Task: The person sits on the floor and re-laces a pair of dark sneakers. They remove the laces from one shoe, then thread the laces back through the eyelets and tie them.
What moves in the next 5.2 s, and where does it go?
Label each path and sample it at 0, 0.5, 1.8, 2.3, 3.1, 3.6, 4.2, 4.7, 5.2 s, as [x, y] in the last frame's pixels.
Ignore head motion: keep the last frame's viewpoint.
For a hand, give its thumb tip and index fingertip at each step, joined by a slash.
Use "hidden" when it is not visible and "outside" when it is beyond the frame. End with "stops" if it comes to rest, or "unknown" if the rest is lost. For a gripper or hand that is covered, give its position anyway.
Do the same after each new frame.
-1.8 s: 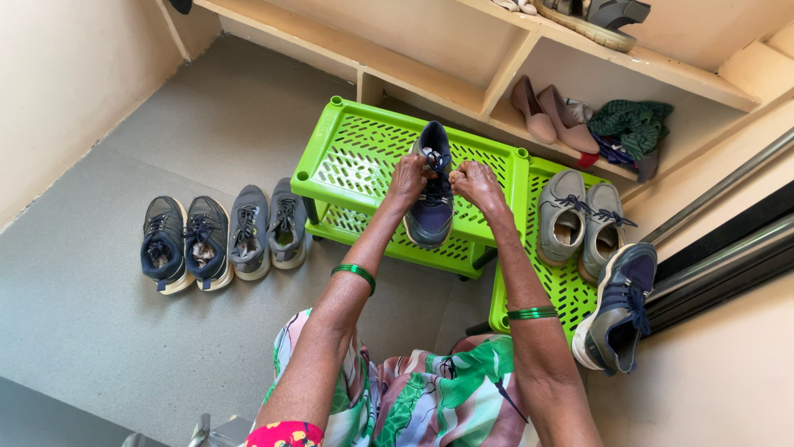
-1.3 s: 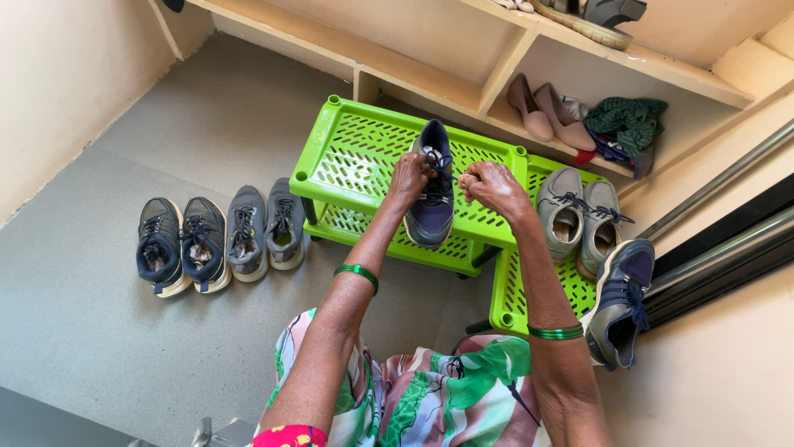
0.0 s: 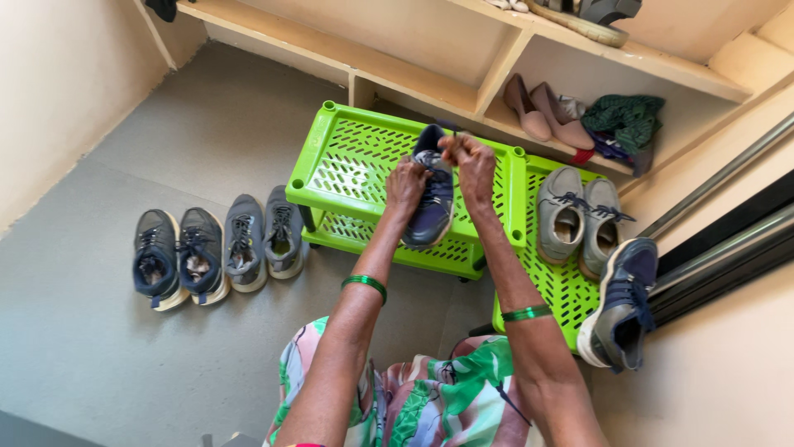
dark navy shoelace: [442, 168] [443, 180] [446, 173] [444, 181] [438, 183] [439, 177] [429, 177] [434, 172] [427, 174]
left hand: [431, 172]/[425, 170] [434, 172]/[428, 164] [434, 172]/[430, 167] [437, 176]/[434, 168] [440, 176]/[437, 166] [435, 167]/[430, 165] [427, 161]/[425, 160] [428, 152]/[426, 155] [433, 152]/[429, 158]
right hand: [450, 138]/[442, 143] [475, 160]/[486, 145] [486, 129]/[482, 144] [478, 153]/[482, 145] [444, 166]/[447, 162] [450, 157]/[450, 156] [434, 165]/[438, 162] [449, 155]/[451, 156] [437, 157]/[443, 157]

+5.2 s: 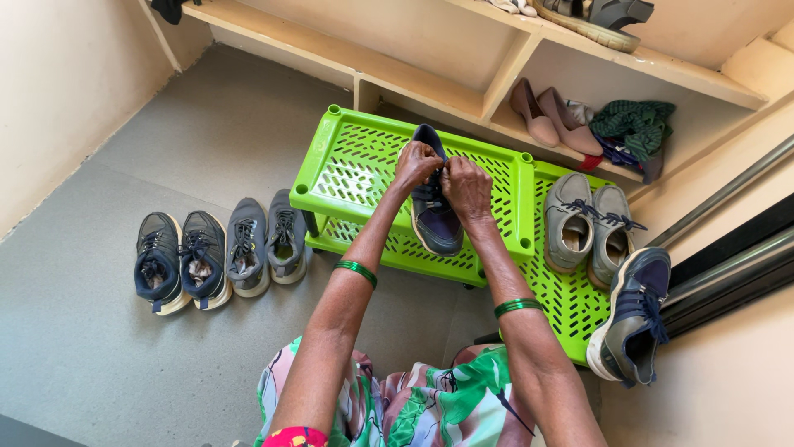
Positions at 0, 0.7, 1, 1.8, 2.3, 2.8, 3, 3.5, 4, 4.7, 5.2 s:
dark navy shoelace: [434, 183] [440, 182] [439, 183] [443, 181] [467, 173] [458, 185] [447, 186] [444, 185] [444, 178] [451, 182] [457, 182]
left hand: [441, 160]/[437, 166] [448, 158]/[442, 169] [444, 160]/[438, 170] [441, 157]/[435, 168] [438, 159]/[434, 166] [443, 176]/[434, 168] [439, 171]/[435, 169] [440, 175]/[438, 167] [440, 178]/[438, 169] [441, 172]/[435, 167] [443, 169]/[434, 168]
right hand: [445, 167]/[452, 167] [449, 169]/[456, 167] [452, 167]/[459, 170] [456, 159]/[460, 146] [577, 159]/[586, 153] [484, 167]/[475, 159] [459, 172]/[450, 164] [452, 176]/[448, 165] [462, 161]/[461, 159] [461, 160]/[465, 161] [475, 152]/[477, 148]

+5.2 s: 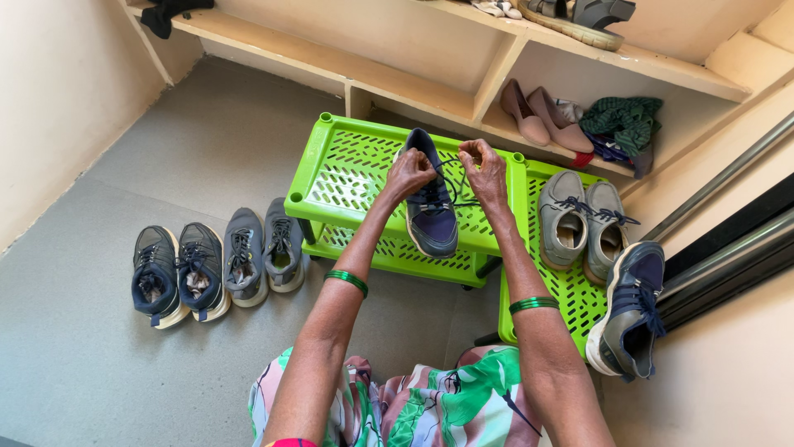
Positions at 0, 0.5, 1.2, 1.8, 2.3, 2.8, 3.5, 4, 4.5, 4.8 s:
dark navy shoelace: [447, 184] [438, 184] [434, 182] [437, 180] [439, 177] [436, 177] [447, 167] [432, 181] [429, 189] [429, 191]
left hand: [433, 171]/[424, 171] [437, 175]/[428, 172] [430, 165]/[429, 163] [434, 172]/[433, 170] [433, 172]/[431, 167] [438, 161]/[433, 146] [444, 145]/[435, 155] [340, 113]/[309, 117] [419, 173]/[416, 160] [417, 151]/[414, 152]
right hand: [463, 153]/[464, 149] [443, 173]/[444, 167] [444, 175]/[442, 170] [448, 169]/[447, 165] [450, 168]/[443, 154] [441, 170]/[445, 169] [469, 150]/[469, 142] [540, 168]/[558, 163] [445, 190]/[441, 179] [439, 178]/[435, 168]

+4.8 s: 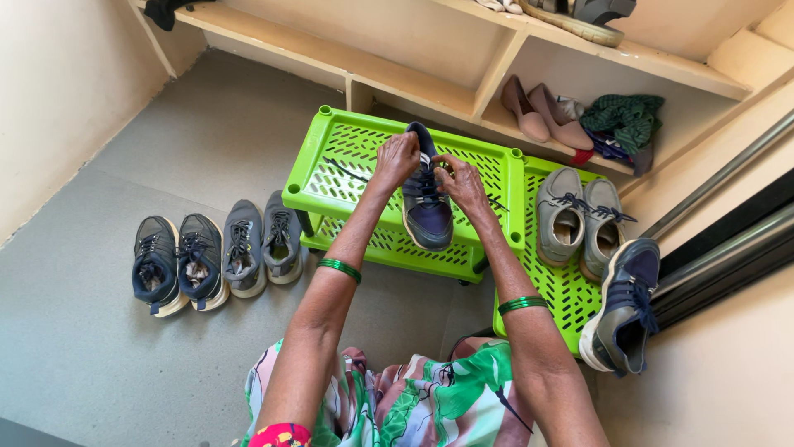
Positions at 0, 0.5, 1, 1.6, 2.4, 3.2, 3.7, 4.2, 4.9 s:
left hand: [416, 144]/[413, 145] [418, 158]/[420, 158] [423, 154]/[429, 144] [423, 168]/[423, 167] [420, 173]/[427, 163] [418, 168]/[423, 163] [427, 171]/[433, 162] [441, 160]/[441, 154] [446, 137]/[441, 139]
right hand: [437, 171]/[433, 161] [433, 176]/[435, 167] [431, 175]/[438, 171] [447, 167]/[446, 165] [438, 177]/[434, 169] [428, 174]/[432, 171] [441, 166]/[441, 170] [453, 160]/[453, 165] [441, 162]/[441, 167]

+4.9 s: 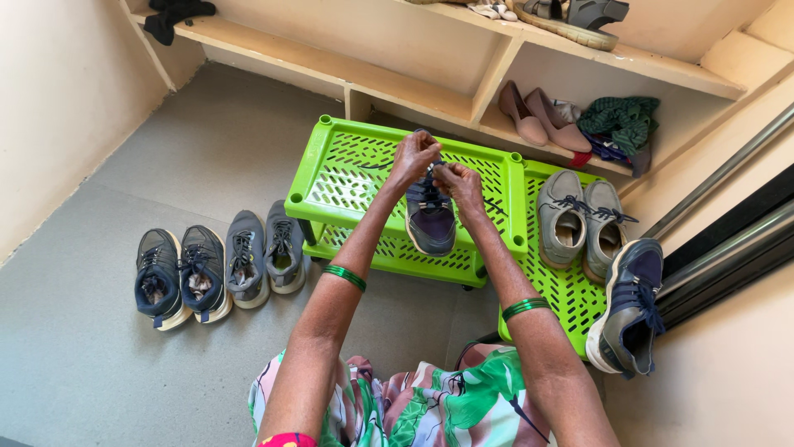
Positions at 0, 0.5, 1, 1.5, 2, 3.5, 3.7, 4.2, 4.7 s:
dark navy shoelace: [431, 180] [430, 176] [440, 174] [443, 166] [440, 170] [428, 190] stops
left hand: [441, 143]/[436, 145] [446, 153]/[438, 155] [436, 161]/[444, 159] [442, 148]/[441, 156] [404, 140]/[403, 143] [427, 173]/[425, 170] [430, 172]/[424, 169] [429, 174]/[427, 170] [444, 179]/[428, 175]
right hand: [437, 168]/[436, 173] [446, 162]/[443, 157] [455, 151]/[452, 152] [432, 176]/[430, 170] [453, 174]/[449, 172] [438, 176]/[439, 177] [437, 174]/[439, 178] [437, 180]/[439, 183] [449, 174]/[445, 176]

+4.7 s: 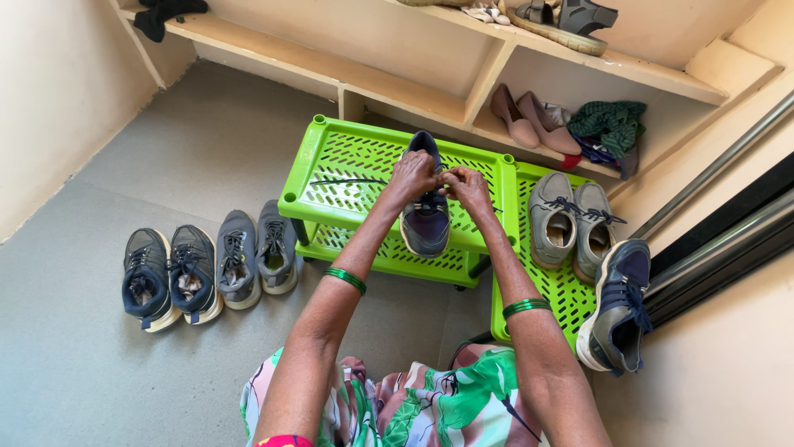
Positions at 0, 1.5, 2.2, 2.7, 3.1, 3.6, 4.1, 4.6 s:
dark navy shoelace: [431, 192] [430, 192] [437, 192] [443, 194] [439, 192] [441, 192] [444, 184] [453, 185]
left hand: [441, 179]/[426, 175] [461, 188]/[457, 182] [479, 160]/[486, 157] [440, 158]/[433, 151] [425, 179]/[419, 166] [426, 164]/[426, 159] [452, 130]/[439, 132] [425, 173]/[440, 172]
right hand: [447, 175]/[443, 177] [463, 162]/[458, 166] [494, 154]/[477, 170] [484, 159]/[475, 163] [469, 170]/[482, 166] [454, 174]/[453, 166] [474, 146]/[469, 148] [514, 142]/[510, 140]

